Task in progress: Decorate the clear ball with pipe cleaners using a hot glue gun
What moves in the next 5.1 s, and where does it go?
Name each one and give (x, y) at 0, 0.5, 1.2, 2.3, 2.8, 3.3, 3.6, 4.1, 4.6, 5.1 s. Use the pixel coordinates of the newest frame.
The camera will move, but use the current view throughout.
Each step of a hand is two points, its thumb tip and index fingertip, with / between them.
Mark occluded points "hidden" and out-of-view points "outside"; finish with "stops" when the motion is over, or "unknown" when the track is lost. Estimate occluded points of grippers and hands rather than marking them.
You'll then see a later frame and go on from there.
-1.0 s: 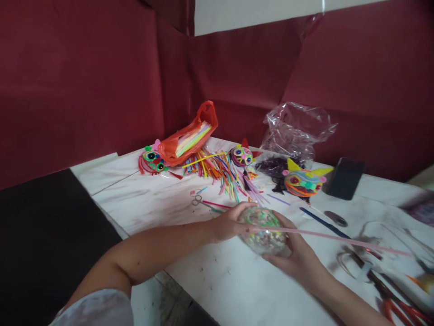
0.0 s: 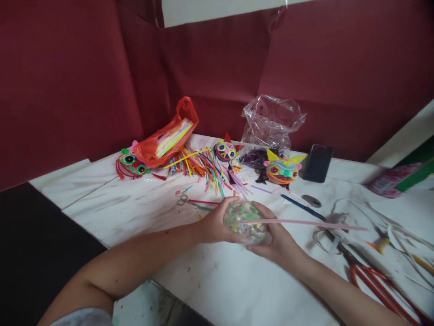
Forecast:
clear ball with colorful specks: (245, 222) (246, 220) (243, 212) (243, 215) (241, 213) stops
pink pipe cleaner: (303, 222) (302, 215) (287, 188) (275, 194) (280, 191) (270, 181) (273, 180) (283, 192) (288, 194) (288, 194)
white hot glue gun: (340, 227) (340, 227) (340, 227) (340, 227) (351, 232) (367, 239) (304, 238) (294, 246) stops
left hand: (247, 247)/(242, 200) (249, 248)/(244, 198) (248, 237)/(238, 196) (245, 236)/(237, 197) (248, 236)/(238, 196) (245, 231)/(233, 192) (246, 231)/(234, 192) (244, 231)/(235, 192) stops
right hand: (248, 242)/(254, 207) (248, 246)/(256, 200) (279, 238)/(269, 210) unknown

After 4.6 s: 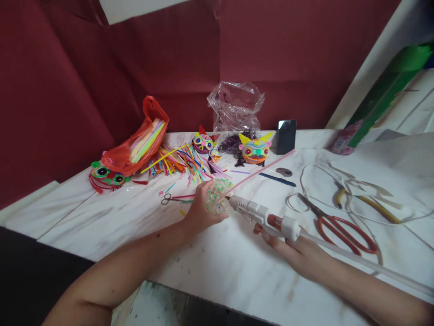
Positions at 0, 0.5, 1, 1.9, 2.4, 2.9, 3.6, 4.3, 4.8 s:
pink pipe cleaner: (256, 172) (256, 172) (263, 184) (271, 189) (269, 185) (262, 177) (266, 184) (277, 196) (276, 198)
white hot glue gun: (262, 216) (265, 215) (272, 218) (278, 218) (272, 226) (263, 227) (274, 219) (282, 215) (283, 213)
right hand: (265, 230)/(257, 234) (268, 231)/(259, 234) (271, 232)/(261, 235) (276, 231)/(269, 236) (270, 240)/(265, 248) (267, 242)/(262, 246) (272, 233)/(266, 240) (277, 231)/(272, 239) (279, 229)/(276, 242)

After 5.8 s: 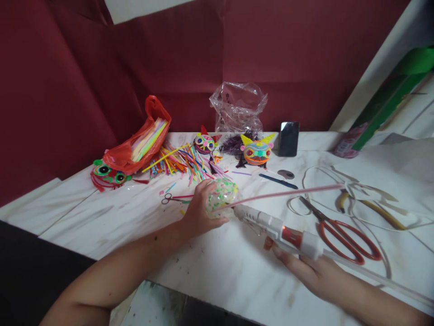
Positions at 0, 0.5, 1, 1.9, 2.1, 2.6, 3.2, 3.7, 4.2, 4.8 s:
clear ball with colorful specks: (222, 198) (219, 195) (222, 197) (228, 205) (229, 206) stops
pink pipe cleaner: (281, 194) (248, 168) (256, 179) (245, 209) (246, 209) (246, 208) (246, 208) (246, 207) (244, 212) (243, 214)
white hot glue gun: (276, 229) (315, 186) (315, 192) stops
left hand: (227, 220)/(217, 186) (223, 215)/(212, 180) (225, 219)/(216, 183) (226, 228)/(226, 191) (227, 229)/(228, 192) (226, 230)/(229, 193) (227, 232)/(229, 194) (228, 234)/(227, 191) (228, 231)/(225, 191) (226, 224)/(223, 191)
right hand: (275, 244)/(267, 250) (311, 197)/(309, 199) (322, 204)/(333, 206) (242, 209)/(247, 217) (241, 208)/(248, 217) (246, 207)/(252, 216) (242, 207)/(253, 213) (241, 209)/(253, 214) (241, 214)/(251, 221) (240, 216)/(250, 225)

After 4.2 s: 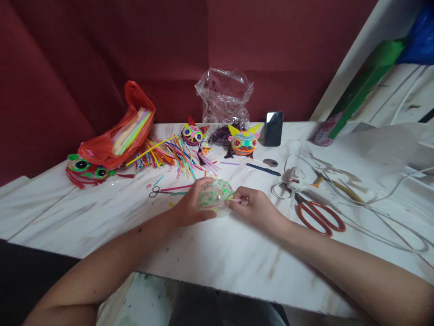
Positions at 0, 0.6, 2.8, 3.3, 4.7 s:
pink pipe cleaner: (231, 200) (229, 202) (233, 195) (240, 234) (252, 213)
right hand: (227, 202)/(237, 208) (227, 204)/(236, 211) (222, 218)/(222, 183) (228, 228)/(223, 186) (226, 219)/(226, 180)

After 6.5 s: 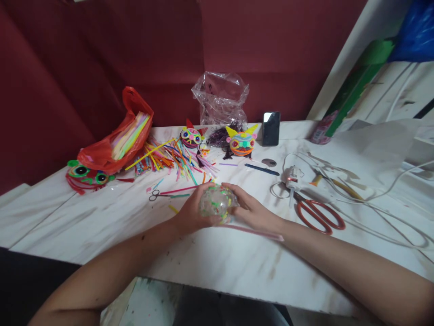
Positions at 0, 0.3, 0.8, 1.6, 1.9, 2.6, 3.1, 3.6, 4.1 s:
pink pipe cleaner: (251, 231) (249, 232) (248, 235) (232, 256) (233, 257) (232, 260) (229, 260) (228, 266) (230, 266)

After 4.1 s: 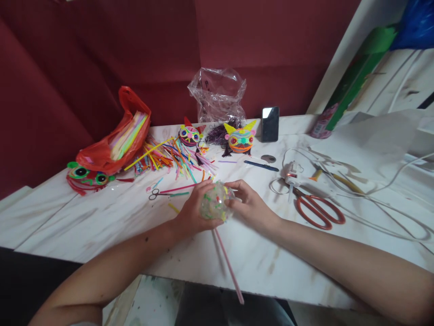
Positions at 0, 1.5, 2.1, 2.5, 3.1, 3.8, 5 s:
clear ball with colorful specks: (216, 202) (216, 199) (214, 198) (214, 194) (215, 193) (218, 195) (206, 187)
pink pipe cleaner: (229, 263) (226, 257) (219, 253) (241, 215) (241, 205) (250, 225) (222, 188)
left hand: (220, 222)/(214, 186) (220, 218)/(215, 182) (214, 209)/(207, 181) (204, 196)/(205, 179) (221, 218)/(209, 178) (220, 215)/(213, 185) (210, 203)/(202, 173)
right hand: (226, 202)/(225, 189) (222, 205)/(220, 182) (221, 209)/(219, 184) (227, 188)/(224, 183) (226, 190)/(225, 190) (225, 201)/(216, 185) (294, 156)/(290, 152)

